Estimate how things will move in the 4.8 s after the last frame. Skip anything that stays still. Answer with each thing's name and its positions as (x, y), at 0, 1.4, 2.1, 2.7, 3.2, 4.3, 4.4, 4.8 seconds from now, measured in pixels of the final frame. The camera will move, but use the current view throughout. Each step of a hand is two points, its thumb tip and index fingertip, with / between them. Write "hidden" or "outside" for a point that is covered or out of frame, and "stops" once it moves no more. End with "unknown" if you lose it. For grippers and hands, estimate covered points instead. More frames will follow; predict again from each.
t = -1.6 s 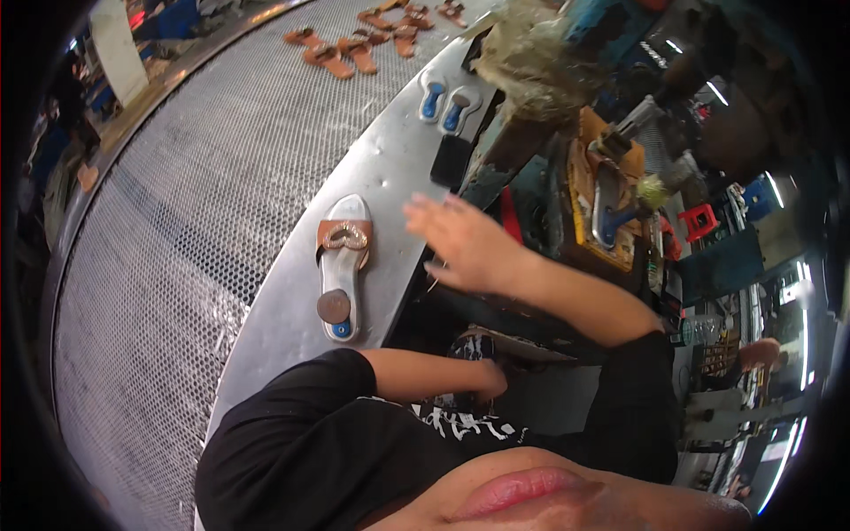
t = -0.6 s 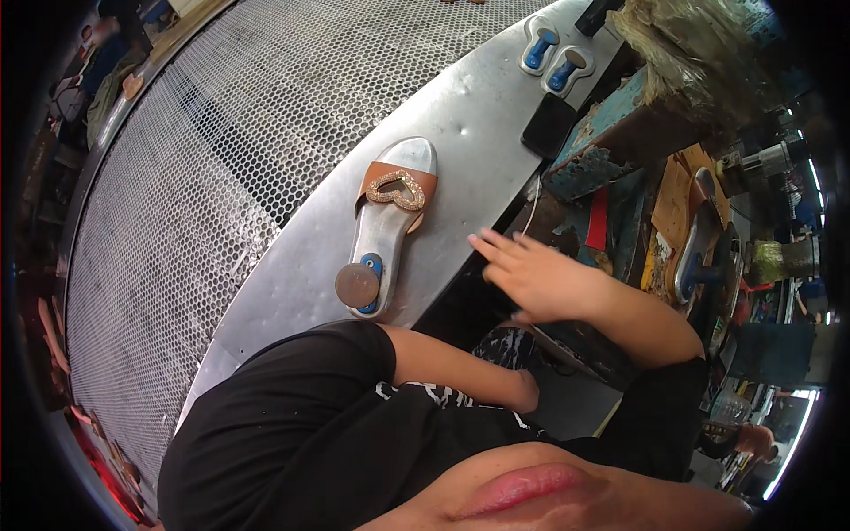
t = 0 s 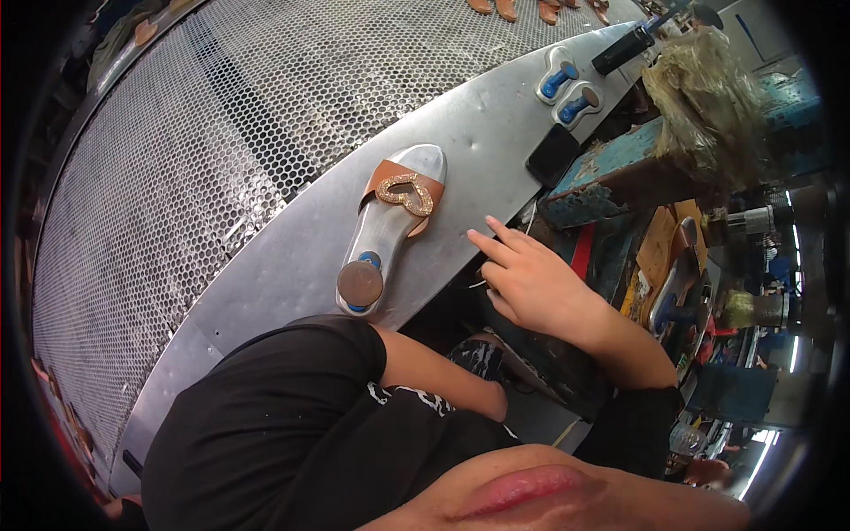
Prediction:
left hand: (478, 416)/(480, 413) (458, 427)/(461, 428) (455, 436)/(459, 433) (442, 437)/(445, 435) (477, 398)/(477, 397) (499, 407)/(501, 405) (497, 409)/(498, 406) (481, 409)/(479, 407)
right hand: (500, 295)/(481, 260) (447, 329)/(450, 307) (446, 364)/(426, 335) (430, 380)/(399, 353) (512, 291)/(491, 255) (518, 302)/(492, 269) (514, 298)/(489, 265) (505, 288)/(480, 243)

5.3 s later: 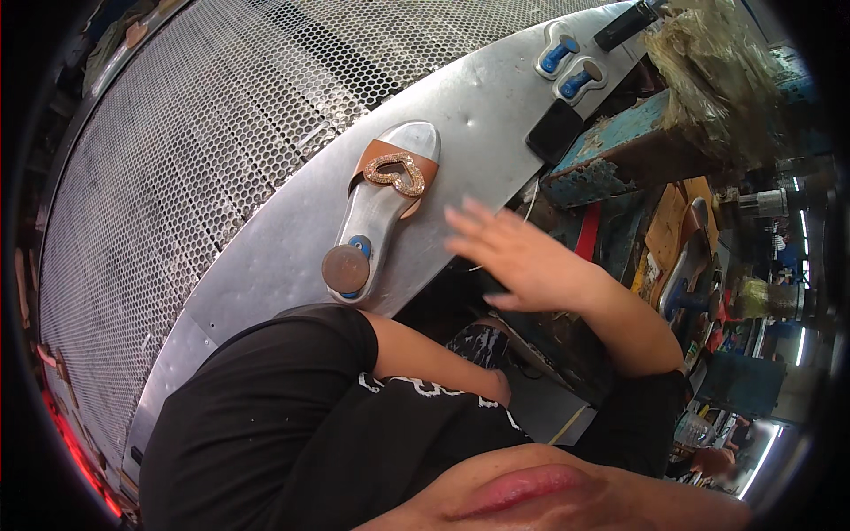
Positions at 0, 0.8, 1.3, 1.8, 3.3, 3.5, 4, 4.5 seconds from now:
left hand: (488, 405)/(486, 403) (471, 409)/(471, 406) (486, 392)/(485, 392) (477, 395)/(477, 394) (486, 396)/(484, 395) (481, 396)/(481, 395) (477, 395)/(477, 393) (488, 394)/(489, 392)
right hand: (496, 288)/(462, 237) (474, 263)/(471, 199) (504, 257)/(486, 203) (505, 271)/(483, 223) (514, 272)/(495, 237) (501, 270)/(483, 235) (510, 254)/(491, 214) (505, 254)/(482, 213)

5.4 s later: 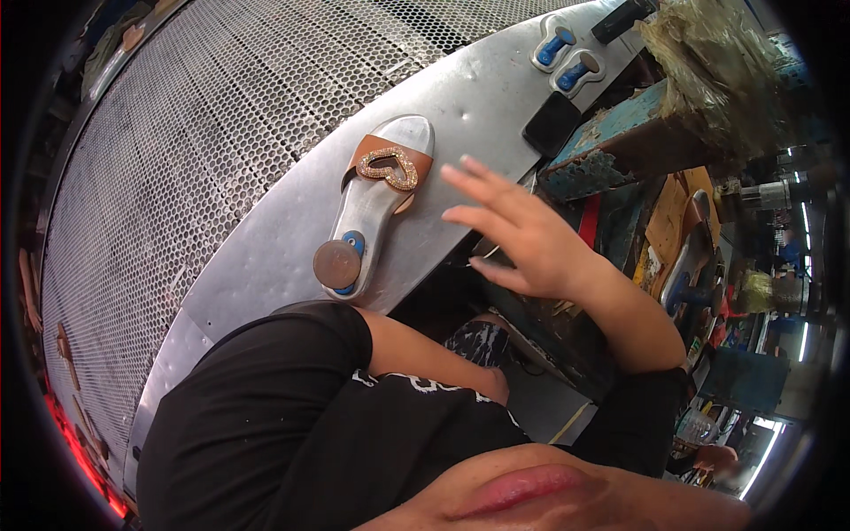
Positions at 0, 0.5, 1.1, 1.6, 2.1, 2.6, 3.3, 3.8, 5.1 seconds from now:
right hand: (482, 264)/(456, 222) (479, 266)/(450, 215) (479, 273)/(453, 215) (482, 265)/(463, 211) (491, 283)/(461, 238) (493, 273)/(462, 232) (482, 268)/(450, 216) (479, 266)/(447, 216) (500, 290)/(463, 255)

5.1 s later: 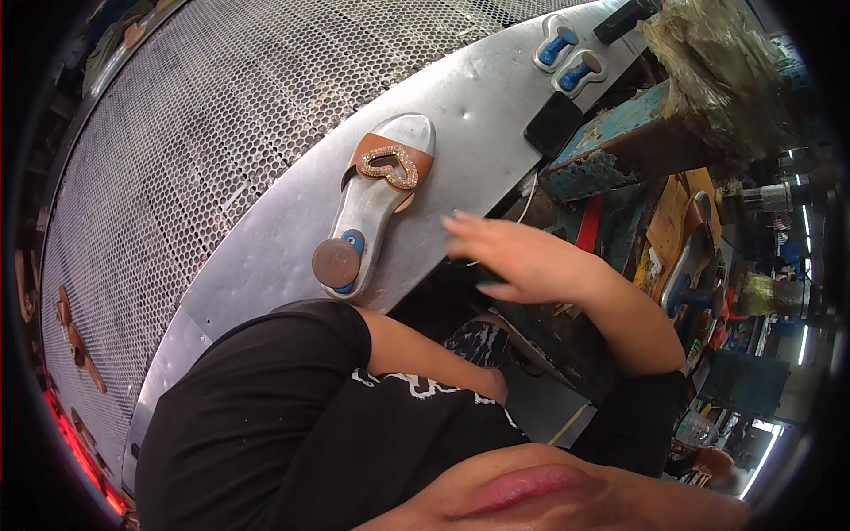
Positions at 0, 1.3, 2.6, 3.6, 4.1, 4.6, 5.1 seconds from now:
right hand: (502, 290)/(464, 254) (488, 260)/(466, 205) (486, 251)/(466, 191) (491, 269)/(463, 219) (499, 276)/(468, 227) (488, 267)/(460, 222) (503, 284)/(468, 243)

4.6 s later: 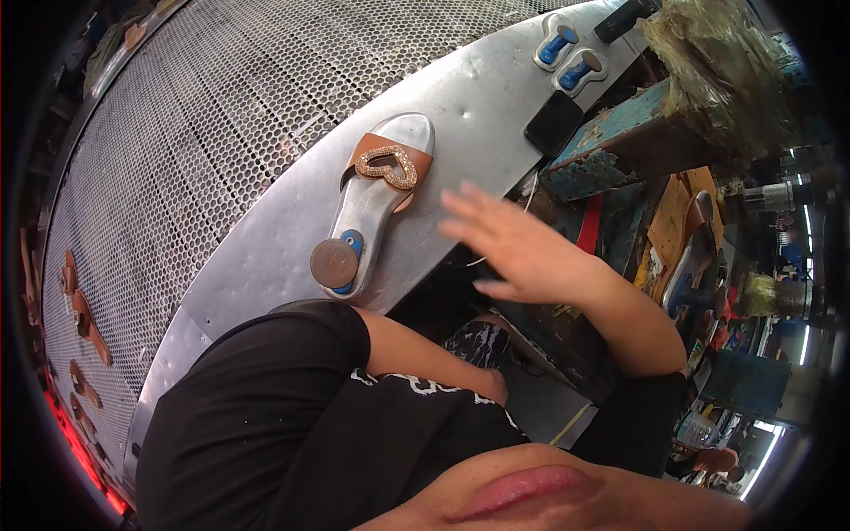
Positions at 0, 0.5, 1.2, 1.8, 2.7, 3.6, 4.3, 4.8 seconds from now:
right hand: (484, 268)/(455, 224) (500, 286)/(465, 245) (478, 274)/(444, 224) (493, 288)/(458, 245) (502, 289)/(471, 246) (473, 270)/(446, 215) (503, 296)/(463, 257) (482, 252)/(466, 188)

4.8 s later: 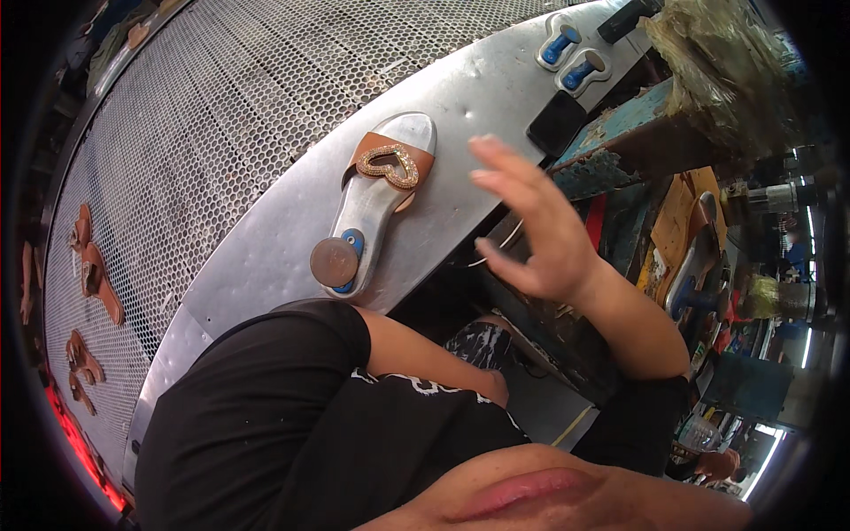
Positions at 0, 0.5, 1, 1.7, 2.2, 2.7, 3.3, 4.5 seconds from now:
right hand: (484, 252)/(467, 186) (484, 264)/(452, 212) (479, 264)/(456, 197) (491, 289)/(451, 246) (475, 271)/(444, 233) (498, 275)/(461, 239) (493, 285)/(457, 241) (479, 269)/(456, 216)

